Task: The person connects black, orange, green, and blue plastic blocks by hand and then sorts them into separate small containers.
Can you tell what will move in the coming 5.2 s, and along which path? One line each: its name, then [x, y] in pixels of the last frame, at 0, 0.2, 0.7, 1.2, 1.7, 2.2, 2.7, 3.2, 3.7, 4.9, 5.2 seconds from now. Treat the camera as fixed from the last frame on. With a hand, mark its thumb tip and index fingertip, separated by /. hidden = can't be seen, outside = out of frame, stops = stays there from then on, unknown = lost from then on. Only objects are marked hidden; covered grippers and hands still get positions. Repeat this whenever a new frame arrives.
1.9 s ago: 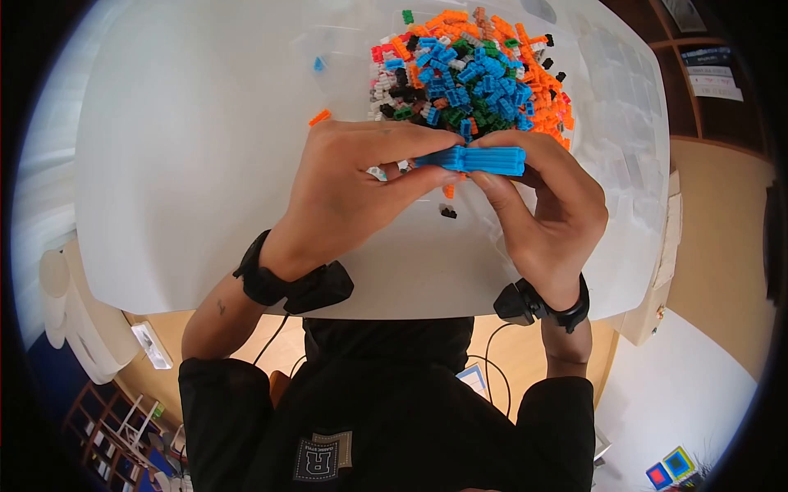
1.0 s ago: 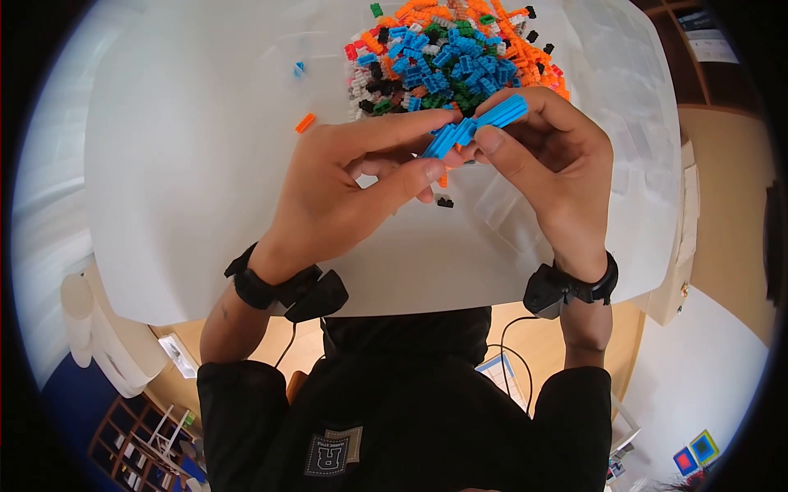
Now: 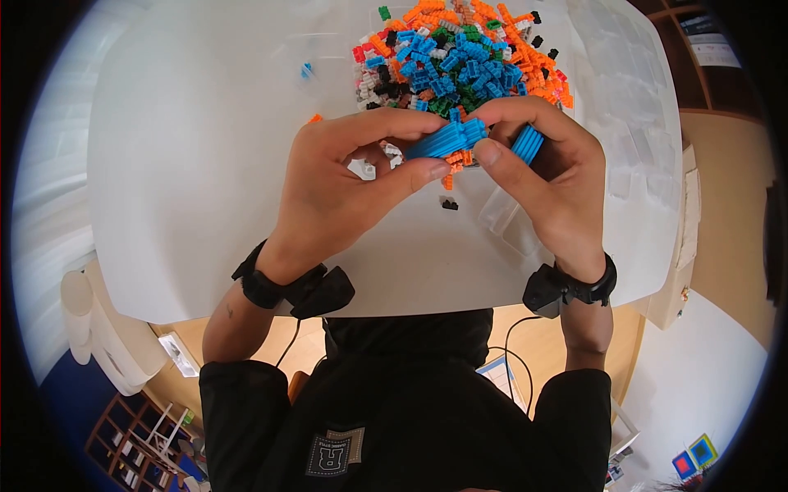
blue block stack: [446, 139] [441, 144] [432, 153] [421, 152] [435, 149] [441, 152] [441, 152] [442, 154] [421, 143] [436, 152] [435, 154]
long blue block stack: [527, 144] [520, 152] [514, 159] [526, 158] [532, 157] [520, 171] [514, 176] [517, 175] [520, 174] [519, 166] [519, 166]
left hand: [427, 175]/[433, 124] [431, 175]/[441, 127] [422, 175]/[435, 138] [415, 174]/[434, 139] [422, 175]/[447, 136] [421, 173]/[443, 134] [426, 169]/[445, 134] [428, 173]/[448, 138] [426, 171]/[440, 123] [432, 172]/[449, 137] [436, 174]/[449, 135]
right hand: [478, 157]/[478, 120] [470, 159]/[468, 122] [466, 168]/[462, 133] [478, 167]/[473, 132] [482, 164]/[480, 122] [474, 169]/[475, 132] [475, 168]/[476, 135] [473, 174]/[480, 137] [472, 163]/[480, 129] [468, 170]/[469, 132] [469, 169]/[471, 135]

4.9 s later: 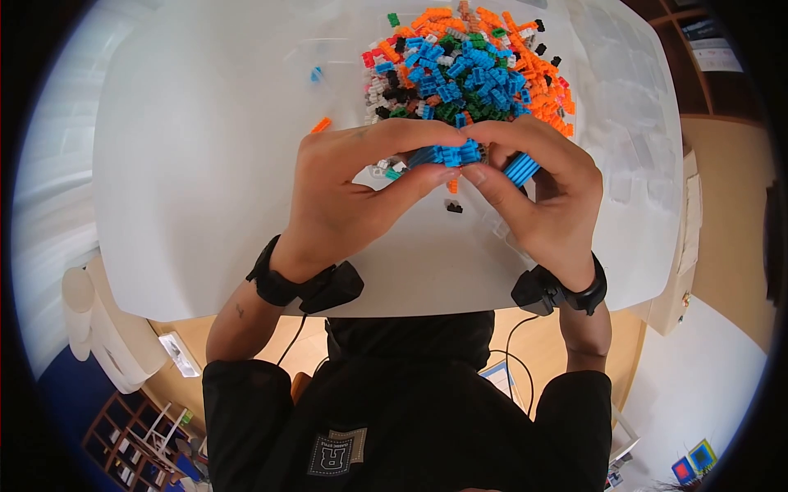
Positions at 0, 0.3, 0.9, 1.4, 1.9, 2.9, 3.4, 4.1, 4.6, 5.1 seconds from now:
blue block stack: [441, 155] [439, 157] [439, 147] [451, 158] [429, 149] [399, 136] [398, 129] [401, 137] stops
left hand: [436, 174]/[453, 140] [440, 176]/[454, 139] [441, 170]/[455, 140] [442, 172]/[466, 141] [442, 166]/[451, 132] [435, 139]/[444, 121] [432, 134]/[437, 115] [438, 142]/[439, 121] [444, 148]/[441, 128] [443, 138]/[444, 127]
right hand: [472, 172]/[473, 136] [473, 171]/[475, 138] [475, 168]/[473, 133] [509, 135]/[480, 146] [474, 154]/[468, 160] [459, 156]/[467, 148] [468, 156]/[477, 146] [469, 163]/[472, 157] [461, 157]/[471, 152] [461, 142]/[465, 138]

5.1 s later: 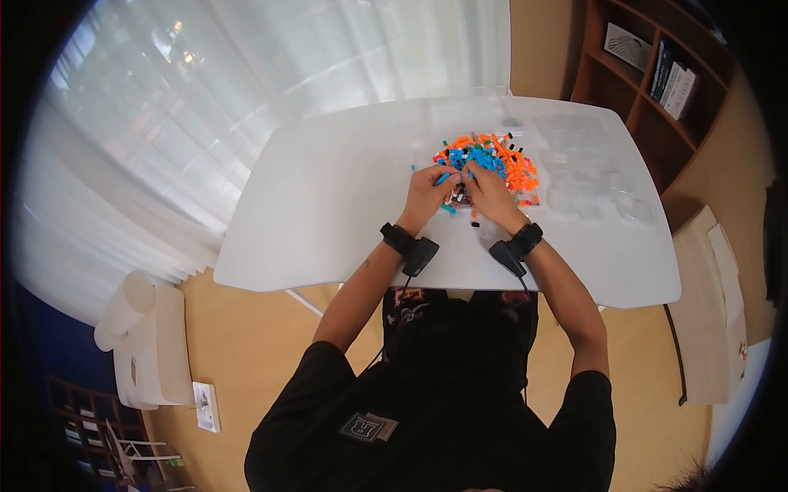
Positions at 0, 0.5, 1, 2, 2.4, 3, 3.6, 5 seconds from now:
blue block stack: [442, 178] [443, 179] [433, 173] [460, 174] hidden hidden hidden hidden
left hand: [458, 176]/[460, 175] [459, 178]/[459, 177] [448, 167]/[449, 166] [456, 177]/[458, 169] [452, 173]/[459, 174] [457, 179]/[460, 181] [456, 181]/[457, 181] [453, 165]/[454, 161]
right hand: [463, 174]/[467, 176] [462, 174]/[468, 178] [473, 167]/[464, 170] [465, 172]/[469, 186] [460, 178]/[464, 186] [467, 178]/[469, 183] [465, 182]/[469, 186] [486, 152]/[487, 158]

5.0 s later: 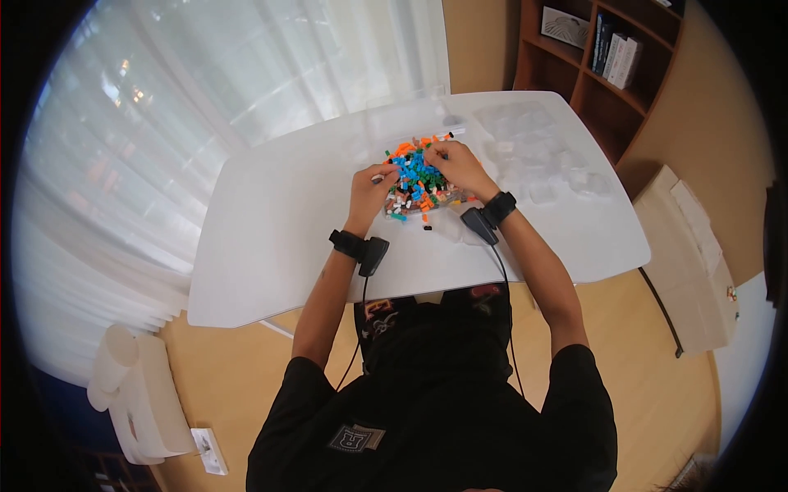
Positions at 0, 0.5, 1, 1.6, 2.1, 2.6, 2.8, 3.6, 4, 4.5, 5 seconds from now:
long blue block stack: hidden [426, 154] [416, 163] [412, 170] hidden hidden hidden hidden hidden hidden hidden
left hand: [396, 173]/[397, 168] [403, 168]/[407, 163] [381, 176]/[389, 149] [409, 177]/[406, 163] [406, 182]/[399, 177] [393, 174]/[400, 171] [386, 169]/[395, 170] [398, 168]/[402, 183] [395, 166]/[400, 179] [387, 161]/[392, 176] [394, 164]/[402, 177]
right hand: [426, 154]/[429, 160] [434, 150]/[417, 146] [426, 156]/[412, 155] [414, 160]/[405, 164] [406, 172]/[400, 168] [414, 165]/[410, 166] [417, 161]/[408, 159] [406, 177]/[410, 167] [406, 173]/[404, 170] [423, 155]/[419, 151] [412, 169]/[409, 157]

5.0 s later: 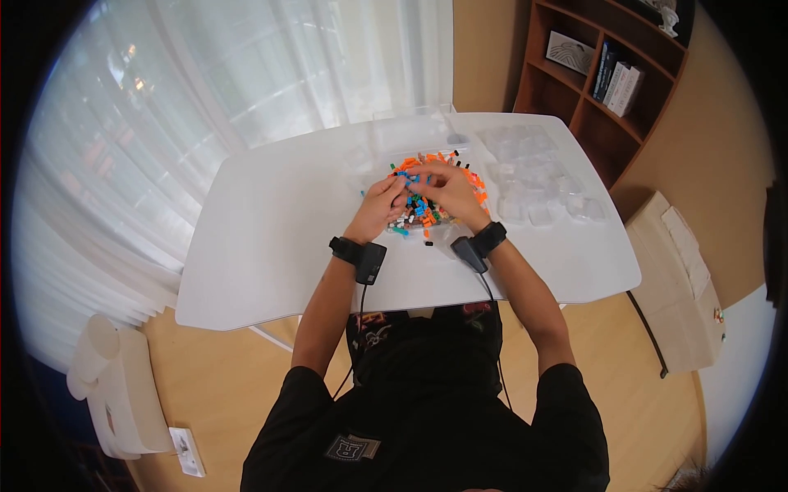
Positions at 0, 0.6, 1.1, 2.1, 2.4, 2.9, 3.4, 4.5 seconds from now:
blue block stack: hidden [400, 202] [412, 182] [406, 184] [406, 184] [412, 183] [408, 187] hidden
right hand: [418, 184]/[416, 172] [407, 195]/[404, 187] [419, 181]/[416, 181] [417, 180]/[415, 176] [417, 182]/[414, 178] [418, 189]/[415, 172] [414, 191]/[413, 180] [414, 193]/[414, 184]

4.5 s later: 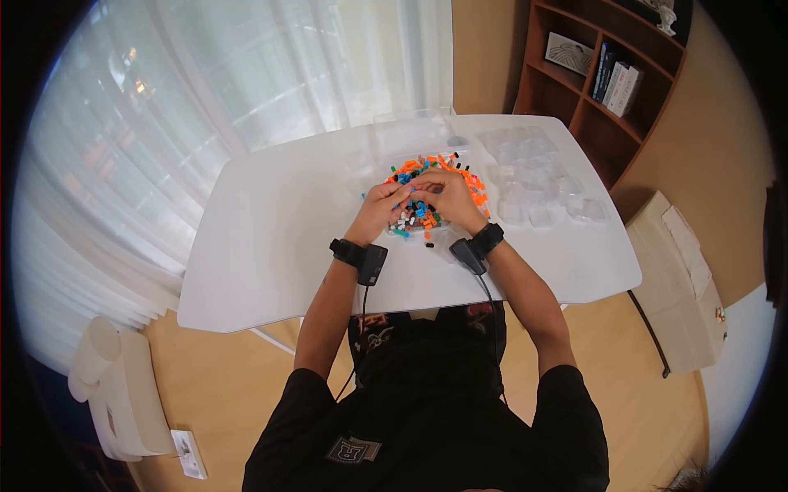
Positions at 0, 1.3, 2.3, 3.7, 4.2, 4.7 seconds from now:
left hand: [406, 186]/[409, 201] [405, 190]/[414, 177] [407, 186]/[413, 194] [406, 190]/[411, 196] stops
right hand: [414, 193]/[413, 185] [430, 178]/[429, 159] [415, 197]/[411, 181] stops

